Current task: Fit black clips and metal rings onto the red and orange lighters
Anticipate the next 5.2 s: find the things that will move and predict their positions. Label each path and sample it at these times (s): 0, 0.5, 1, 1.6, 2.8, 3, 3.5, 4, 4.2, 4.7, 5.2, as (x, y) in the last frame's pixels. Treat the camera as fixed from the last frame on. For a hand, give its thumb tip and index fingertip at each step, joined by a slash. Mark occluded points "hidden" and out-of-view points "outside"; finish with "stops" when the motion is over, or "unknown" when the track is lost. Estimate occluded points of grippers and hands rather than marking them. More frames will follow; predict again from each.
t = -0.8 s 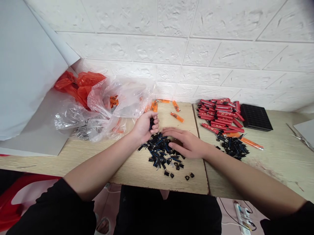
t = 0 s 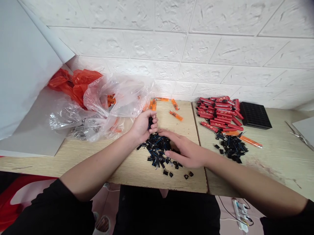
bunch of black clips: (150, 122) (150, 122) (151, 123) (152, 123) (158, 124) (161, 127) (160, 126) stops
left hand: (158, 113)/(152, 117) (158, 114)/(152, 117) (159, 114)/(154, 118) (159, 114)/(154, 118) (163, 117)/(164, 119) (166, 118)/(169, 121) (167, 119)/(167, 122) (164, 118)/(163, 120) stops
right hand: (167, 154)/(157, 135) (171, 149)/(163, 131) (170, 151)/(161, 133) (180, 140)/(178, 137) (174, 151)/(174, 152) (175, 146)/(174, 144) (179, 141)/(178, 139) (193, 142)/(188, 140) (193, 143)/(191, 143) (183, 150)/(181, 149) (180, 150)/(177, 151)

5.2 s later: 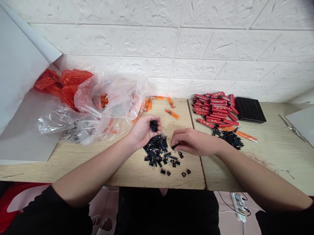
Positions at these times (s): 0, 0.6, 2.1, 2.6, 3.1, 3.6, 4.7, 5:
bunch of black clips: (154, 125) (162, 133) (159, 131) (161, 135) (153, 127) (152, 126) (161, 135) (164, 141)
small black clip: (174, 147) (168, 133) hidden hidden hidden hidden hidden hidden
small black clip: (181, 155) (181, 155) (177, 141) hidden hidden hidden hidden hidden
small black clip: (184, 174) (184, 174) (184, 174) (184, 174) (184, 174) (183, 175) (175, 135) hidden
left hand: (161, 118)/(159, 119) (167, 120)/(170, 127) (163, 118)/(167, 125) (167, 120)/(168, 130) (160, 117)/(157, 122) (160, 117)/(156, 122) (167, 122)/(170, 131) (173, 122)/(175, 139)
right hand: (176, 148)/(174, 150) (172, 136)/(167, 133) (178, 146)/(175, 143) (173, 138)/(173, 128) (189, 182)/(185, 172) (186, 183)/(185, 178) (176, 140)/(172, 136) (170, 138)/(168, 131)

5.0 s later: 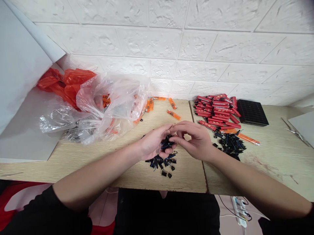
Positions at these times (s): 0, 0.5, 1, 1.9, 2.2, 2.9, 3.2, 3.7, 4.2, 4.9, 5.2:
bunch of black clips: (166, 143) (150, 123) (150, 123) (150, 123) (150, 124) (150, 124) (150, 125) (159, 131) (165, 143) (150, 123) (151, 124)
small black clip: hidden hidden hidden (172, 150) (172, 147) (172, 146) (173, 145) (175, 134) hidden hidden hidden
left hand: (175, 123)/(177, 140) (156, 117)/(154, 119) (154, 114)/(152, 118) (155, 114)/(152, 119) (155, 114)/(152, 119) (156, 115)/(153, 120) (156, 115)/(153, 120) (165, 120)/(165, 127) (174, 125)/(173, 138) (154, 116)/(154, 118) (154, 116)/(154, 118)
right hand: (172, 140)/(170, 133) (174, 158)/(173, 149) (173, 161)/(169, 155) (173, 154)/(170, 152) (172, 153)/(169, 151) (172, 151)/(169, 151) (173, 148)/(168, 148) (179, 137)/(176, 135) (171, 142)/(166, 139) (172, 145)/(170, 138) (171, 146)/(164, 139)

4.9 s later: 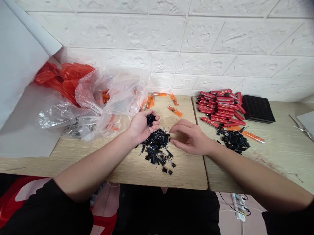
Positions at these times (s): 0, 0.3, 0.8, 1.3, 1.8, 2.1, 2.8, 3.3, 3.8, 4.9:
bunch of black clips: (151, 119) (152, 120) (152, 121) (162, 128) (162, 130) (151, 120) stops
small black clip: hidden (170, 139) (170, 136) (172, 124) hidden hidden hidden hidden hidden hidden
left hand: (154, 112)/(154, 114) (154, 112)/(154, 114) (155, 112)/(155, 115) (164, 116)/(169, 122) (167, 120)/(171, 122) (157, 110)/(153, 115) (154, 111)/(155, 114) stops
right hand: (173, 141)/(170, 135) (171, 143)/(164, 136) (172, 140)/(167, 137) (174, 129)/(171, 124) (169, 133)/(167, 125) (168, 141)/(164, 131) (166, 139)/(159, 137) (166, 137)/(161, 137) (171, 136)/(168, 136) (174, 132)/(170, 131)

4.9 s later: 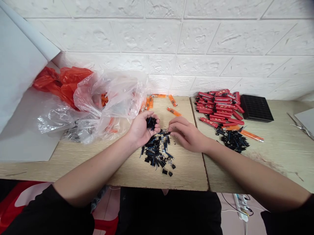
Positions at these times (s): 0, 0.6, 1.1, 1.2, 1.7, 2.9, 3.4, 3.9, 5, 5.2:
bunch of black clips: (151, 123) (162, 134) (152, 123) (150, 121) (150, 121) (162, 134) (154, 123) (151, 121) stops
left hand: (155, 112)/(155, 117) (168, 119)/(171, 128) (159, 115)/(158, 118) (156, 113)/(155, 115) (155, 113)/(154, 115) (170, 121)/(172, 130) (160, 115)/(161, 118) (156, 113)/(155, 116) (156, 112)/(153, 113) (158, 112)/(154, 114)
right hand: (173, 133)/(169, 133) (171, 130)/(165, 128) (172, 129)/(170, 127) (170, 132)/(168, 130) (165, 135)/(163, 135) (171, 132)/(167, 130) (173, 133)/(171, 130) (170, 144)/(169, 136) (166, 132)/(162, 128) (163, 135)/(159, 130)

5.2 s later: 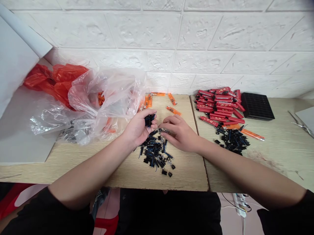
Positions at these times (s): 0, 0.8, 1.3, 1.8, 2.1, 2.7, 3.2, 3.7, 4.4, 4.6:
bunch of black clips: (149, 120) (151, 123) (159, 129) (149, 121) (151, 122) (161, 133) (147, 117) (149, 120) stops
small black clip: hidden hidden hidden (166, 139) (167, 140) (166, 131) hidden hidden hidden hidden
left hand: (157, 111)/(152, 113) (156, 112)/(158, 116) (166, 119)/(168, 124) (157, 114)/(155, 115) (156, 112)/(158, 116) (168, 120)/(170, 128) (155, 106)/(151, 111) (155, 109)/(152, 114) (156, 112)/(154, 115) (155, 111)/(152, 115)
right hand: (162, 135)/(158, 130) (170, 127)/(166, 125) (170, 127)/(167, 122) (171, 142)/(166, 141) (170, 141)/(167, 141) (170, 134)/(166, 130) (166, 136)/(160, 132) (162, 139)/(160, 138) (164, 140)/(159, 138) (163, 141)/(157, 140)

